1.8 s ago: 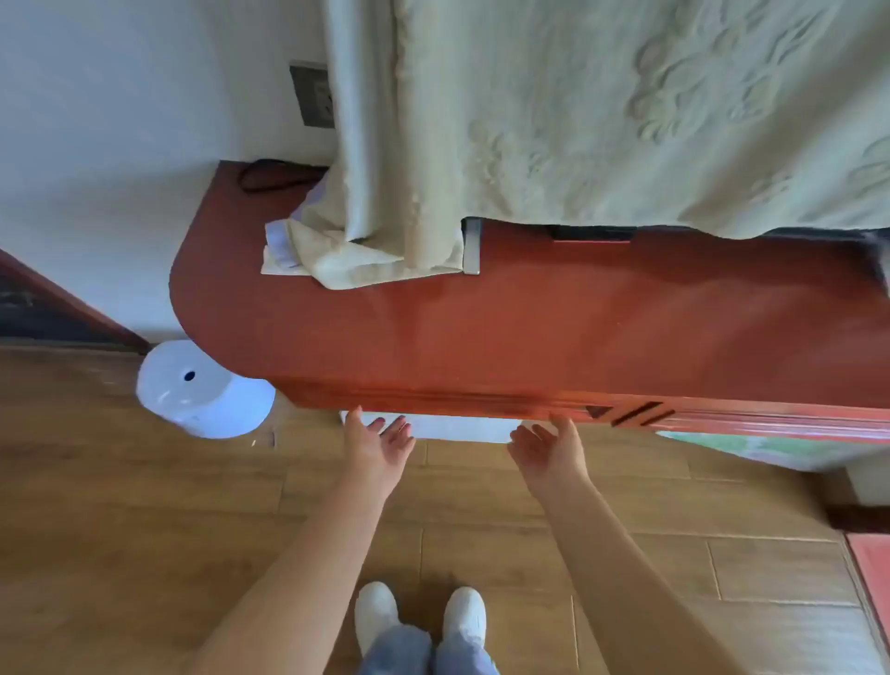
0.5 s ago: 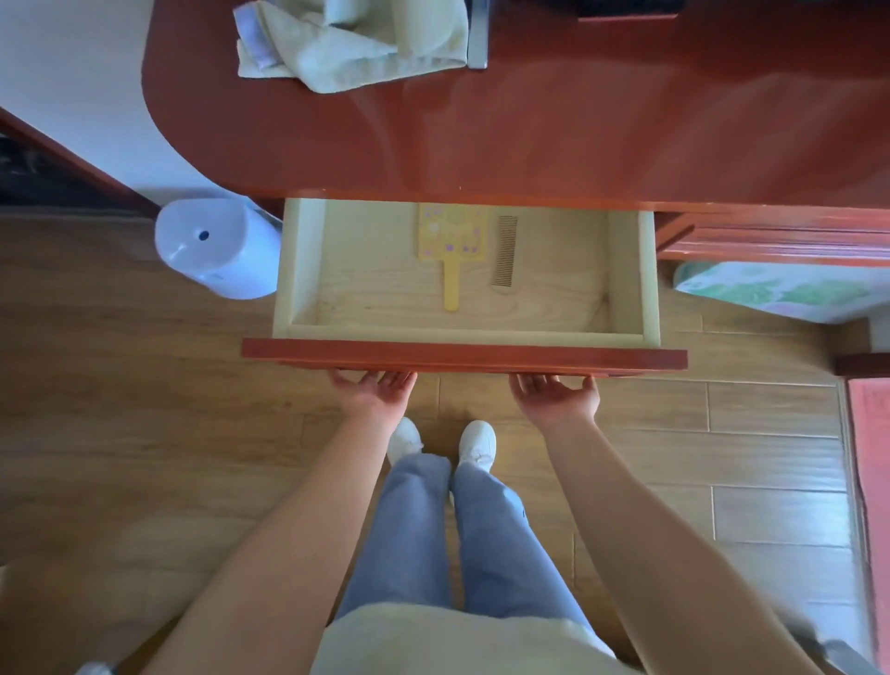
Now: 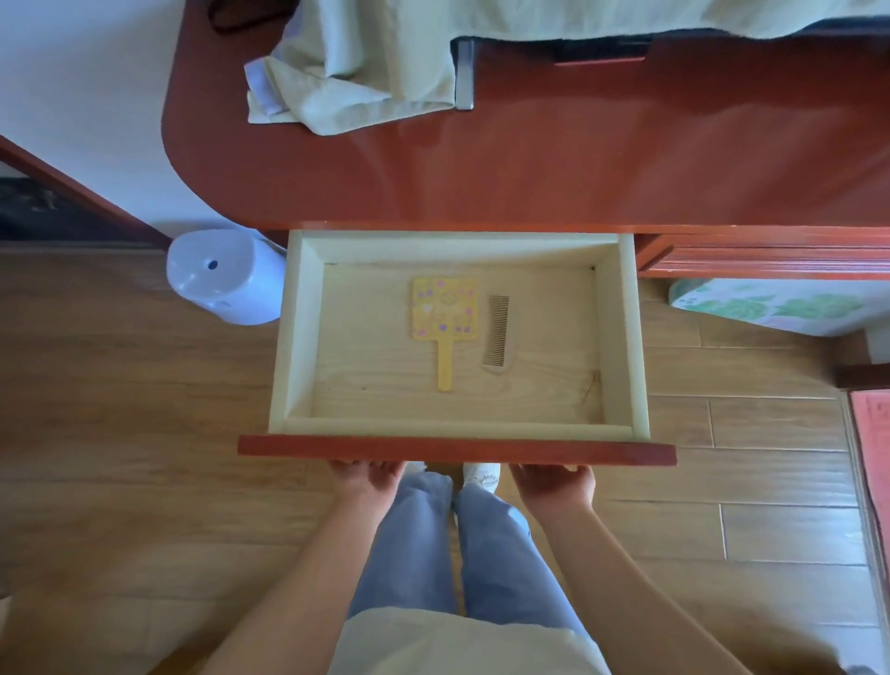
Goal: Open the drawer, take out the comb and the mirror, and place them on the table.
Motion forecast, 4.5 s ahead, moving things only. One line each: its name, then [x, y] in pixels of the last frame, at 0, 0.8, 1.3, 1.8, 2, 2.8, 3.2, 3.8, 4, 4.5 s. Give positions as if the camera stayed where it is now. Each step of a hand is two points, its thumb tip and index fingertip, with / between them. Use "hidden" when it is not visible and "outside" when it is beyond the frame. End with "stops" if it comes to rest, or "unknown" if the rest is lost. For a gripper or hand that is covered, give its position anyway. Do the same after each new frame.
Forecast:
wooden drawer with red front: [459, 351] [458, 348] [458, 348] [458, 348] [458, 348] [458, 348] [458, 348] [458, 348] [458, 348] [461, 328]
yellow hand mirror: [445, 317] [445, 317] [443, 318] [454, 316] [466, 312] [482, 163] [491, 149] stops
cream comb: [499, 333] [499, 333] [502, 328] [495, 337] [505, 334] [552, 167] [552, 167] [558, 146] stops
left hand: [342, 432]/[382, 421] [459, 342]/[433, 343] [447, 352]/[426, 345] [450, 353]/[433, 343] [462, 352]/[460, 340] [484, 205]/[474, 196] [491, 189]/[474, 176] [459, 348]/[444, 308] [429, 485]/[413, 402] [422, 438]/[375, 343]
right hand: [558, 447]/[535, 423] [501, 329]/[512, 325] [494, 346]/[525, 333] [496, 341]/[506, 336] [508, 338]/[512, 335] [560, 166]/[568, 151] [565, 170]/[571, 166] [556, 371]/[560, 352] [538, 464]/[547, 423] [515, 413]/[563, 353]

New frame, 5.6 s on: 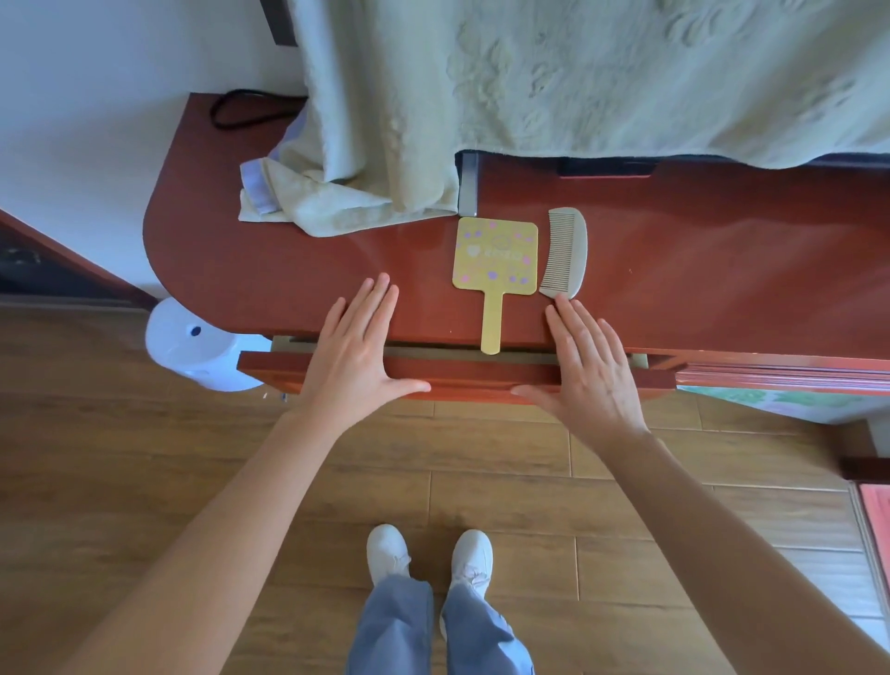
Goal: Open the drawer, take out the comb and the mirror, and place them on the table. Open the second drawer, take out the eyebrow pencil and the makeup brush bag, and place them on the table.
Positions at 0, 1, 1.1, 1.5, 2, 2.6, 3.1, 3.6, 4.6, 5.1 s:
wooden drawer with red front: [786, 377] [786, 377] [786, 377] [786, 377] [786, 377] [786, 377] [783, 378] [793, 405] [796, 455] outside
left hand: [426, 390]/[389, 290] [458, 369]/[424, 299] [498, 384]/[460, 305] [707, 501]/[665, 394] outside/[840, 408] [771, 404]/[724, 382] [665, 382]/[675, 372] [677, 463]/[674, 460] [717, 592]/[732, 583] outside
right hand: [513, 381]/[557, 310] [555, 383]/[590, 325] [586, 393]/[634, 341] [781, 516]/[849, 466] outside outside/[864, 397] outside/[865, 374] outside/[883, 454] outside outside

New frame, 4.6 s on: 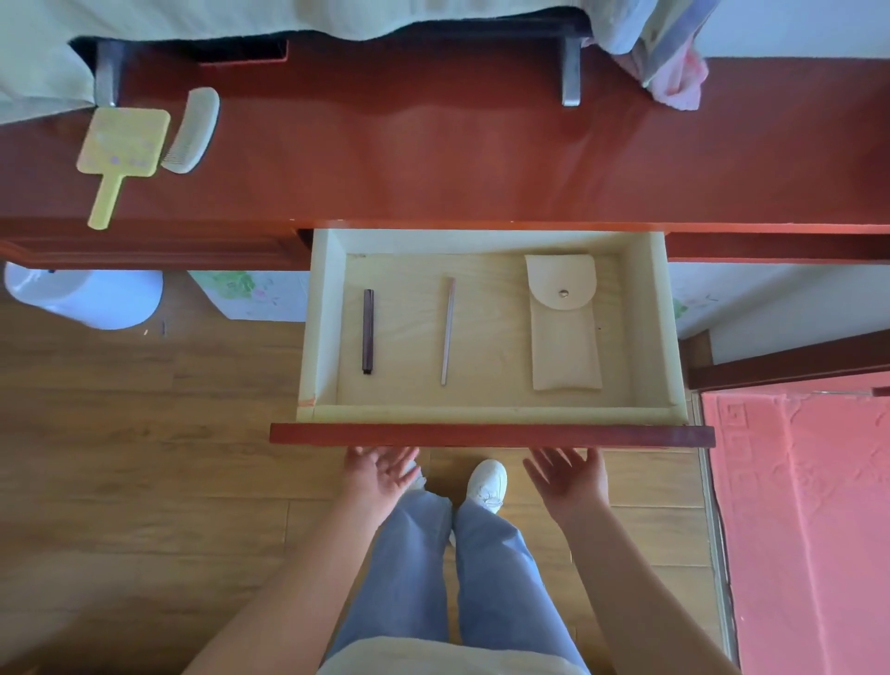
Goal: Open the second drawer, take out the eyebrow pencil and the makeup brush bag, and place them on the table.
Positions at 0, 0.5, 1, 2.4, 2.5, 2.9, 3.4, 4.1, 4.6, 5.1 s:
dark eyebrow pencil: [369, 331] [369, 331] [365, 319] [361, 136] [358, 138] [352, 140] stops
thin pale makeup stick: [448, 331] [448, 331] [446, 329] [412, 145] [408, 144] [396, 142] stops
cream makeup brush pouch: [565, 322] [565, 322] [565, 322] [565, 322] [565, 322] [565, 322] [565, 322] [559, 325] [536, 330] [526, 139]
left hand: [367, 441]/[402, 439] [398, 361]/[404, 378] [372, 337]/[360, 327] [369, 158]/[357, 155] [363, 158]/[351, 154] [362, 150]/[338, 143] [453, 232]/[442, 241] [535, 346]/[532, 329] [499, 353]/[500, 325] [490, 169]/[493, 138]
right hand: [573, 440]/[546, 433] [526, 390]/[519, 403] [443, 341]/[457, 352] [417, 171]/[419, 185] [413, 169]/[418, 181] [398, 160]/[410, 173] [531, 253]/[527, 260] [577, 337]/[591, 333] [550, 348]/[563, 330] [551, 154]/[554, 139]

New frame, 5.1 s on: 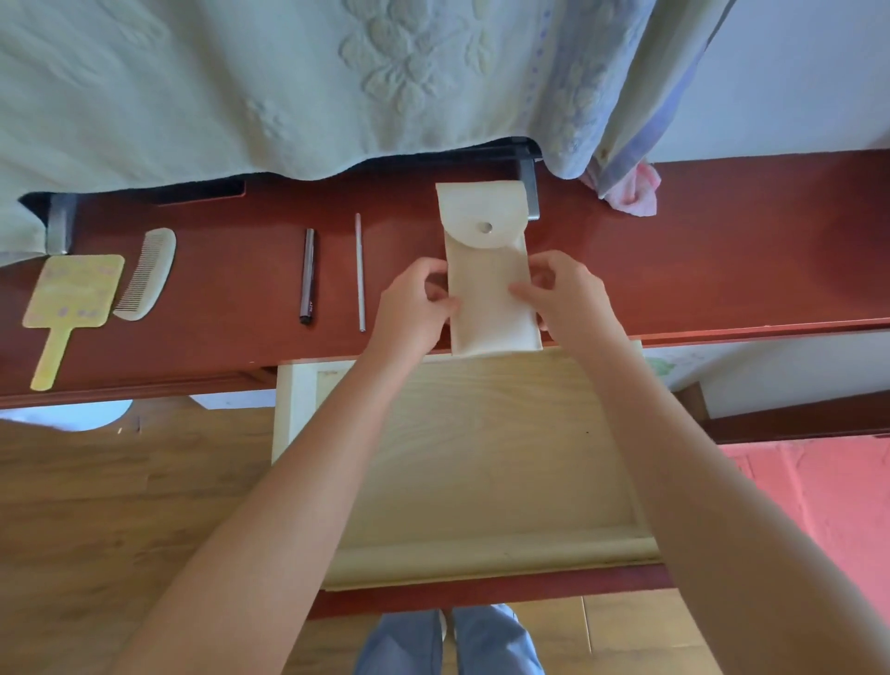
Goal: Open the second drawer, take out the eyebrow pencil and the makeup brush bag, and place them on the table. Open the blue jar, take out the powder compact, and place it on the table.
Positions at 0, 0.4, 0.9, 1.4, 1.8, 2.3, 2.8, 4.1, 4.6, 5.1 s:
wooden drawer with red front: [473, 470] [473, 470] [473, 470] [473, 465] [470, 428] [466, 399] [462, 370] [455, 385] [455, 385] hidden
left hand: [455, 298]/[455, 267] [452, 285]/[448, 265] [451, 507]/[407, 434] [437, 598]/[380, 501] [434, 503]/[372, 421] [425, 419]/[381, 341] [424, 366]/[393, 319] [418, 350]/[394, 317] [601, 375]/[560, 299] outside
right hand: [515, 282]/[517, 262] [511, 267]/[516, 254] [536, 501]/[561, 445] [527, 581]/[574, 501] [517, 496]/[571, 415] [508, 410]/[554, 328] [509, 354]/[553, 322] [529, 343]/[552, 319] [675, 390]/[742, 340] outside

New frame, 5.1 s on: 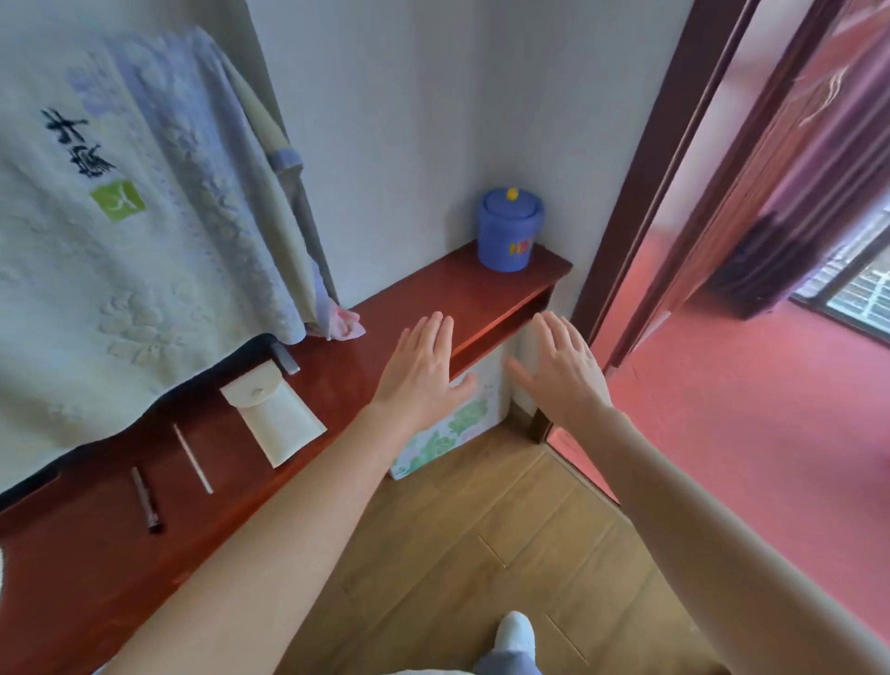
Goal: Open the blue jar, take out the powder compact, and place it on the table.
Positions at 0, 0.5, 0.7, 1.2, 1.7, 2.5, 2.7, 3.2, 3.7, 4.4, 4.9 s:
blue jar lid with yellow knob: [512, 203] [512, 203] [512, 203] [512, 203] [512, 203] [507, 204] [525, 178] [567, 165] [568, 169] [538, 174] [510, 199]
round white powder compact: hidden hidden hidden hidden hidden hidden [510, 206] [520, 227] [520, 222] [501, 182] [439, 276]
left hand: [471, 367]/[444, 310] [525, 296]/[498, 247] [534, 278]/[502, 232] [503, 248]/[473, 208] [490, 211]/[467, 176] [485, 203]/[471, 179] [485, 201]/[485, 192] [516, 227]/[517, 223] [512, 230]/[516, 227] [505, 197]/[507, 166] [451, 284]/[441, 260]
right hand: [508, 356]/[541, 310] [578, 295]/[603, 252] [587, 271]/[609, 230] [561, 236]/[577, 204] [523, 197]/[540, 171] [513, 200]/[510, 196] [535, 172]/[532, 170] [578, 161]/[576, 153] [579, 169]/[578, 156] [549, 170]/[547, 163] [515, 195]/[510, 192]

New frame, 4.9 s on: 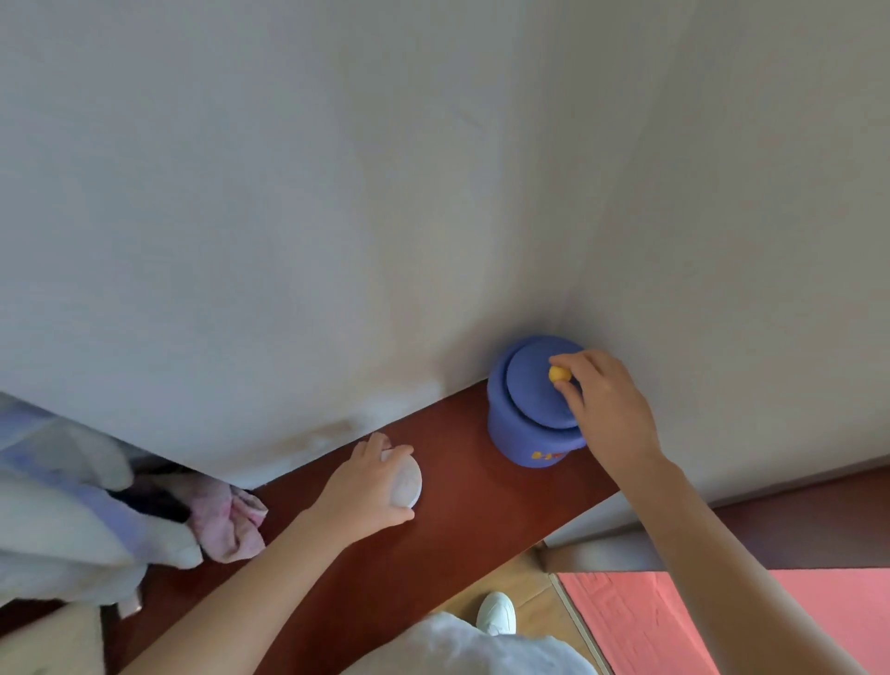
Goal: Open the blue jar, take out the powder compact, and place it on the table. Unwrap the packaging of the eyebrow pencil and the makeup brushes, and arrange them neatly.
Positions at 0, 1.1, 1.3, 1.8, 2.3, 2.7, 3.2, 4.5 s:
round white powder compact: [399, 482] [380, 488] stops
left hand: [414, 507]/[415, 441] [309, 529]/[263, 490] [197, 618]/[126, 599] outside unknown
right hand: [561, 378]/[554, 364] [301, 504]/[305, 442] [175, 614]/[210, 527] outside outside unknown

